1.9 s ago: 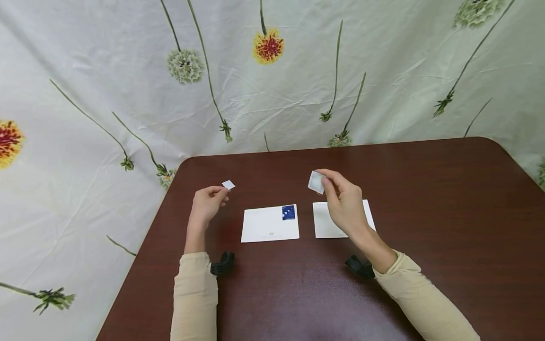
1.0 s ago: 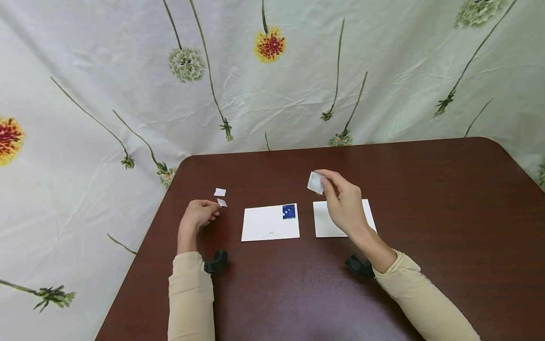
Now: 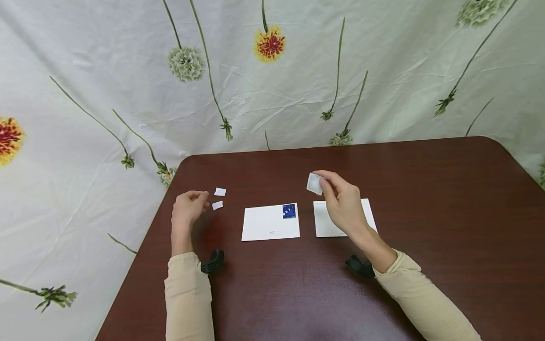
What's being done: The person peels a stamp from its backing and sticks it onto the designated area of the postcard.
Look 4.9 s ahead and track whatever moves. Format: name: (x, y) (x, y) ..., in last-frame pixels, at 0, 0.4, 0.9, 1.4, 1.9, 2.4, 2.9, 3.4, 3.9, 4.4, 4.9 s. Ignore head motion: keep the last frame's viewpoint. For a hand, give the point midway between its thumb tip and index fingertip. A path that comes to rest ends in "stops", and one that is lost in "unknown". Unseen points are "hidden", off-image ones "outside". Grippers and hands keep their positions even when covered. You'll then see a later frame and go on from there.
blue postage stamp: (315, 184) (314, 184) (313, 186) (308, 190) (305, 187) (301, 185) (305, 189) (305, 193) (307, 195) (302, 195) (307, 201)
left hand: (197, 193) (216, 179) (287, 198) (295, 200) (295, 197) (287, 190) (290, 193) (294, 196) (291, 189) (287, 182) (294, 187)
right hand: (306, 177) (305, 177) (303, 180) (298, 185) (295, 189) (291, 190) (292, 188) (294, 194) (297, 198) stops

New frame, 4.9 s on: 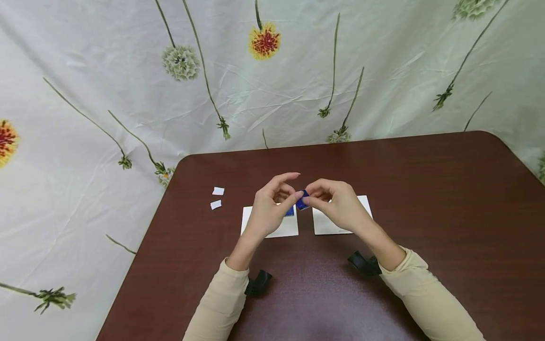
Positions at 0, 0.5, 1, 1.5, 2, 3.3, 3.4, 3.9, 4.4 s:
blue postage stamp: (303, 199) (318, 184) (333, 174) (336, 174) (354, 186) (360, 203) stops
left hand: (290, 185) (297, 186) (326, 229) (326, 240) (326, 244) unknown
right hand: (294, 198) (310, 183) (325, 171) (328, 171) (345, 184) (352, 197) stops

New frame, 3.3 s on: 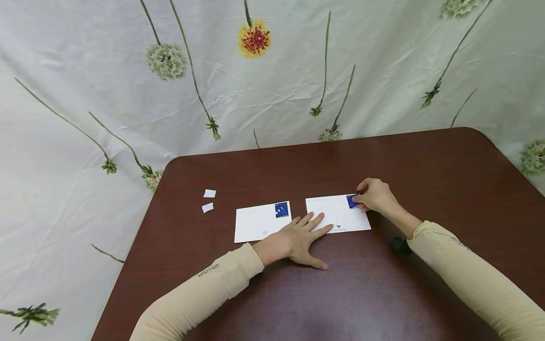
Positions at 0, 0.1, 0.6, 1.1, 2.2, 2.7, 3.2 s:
right hand: (345, 196) (345, 195) (344, 195) (345, 195) (346, 183) stops

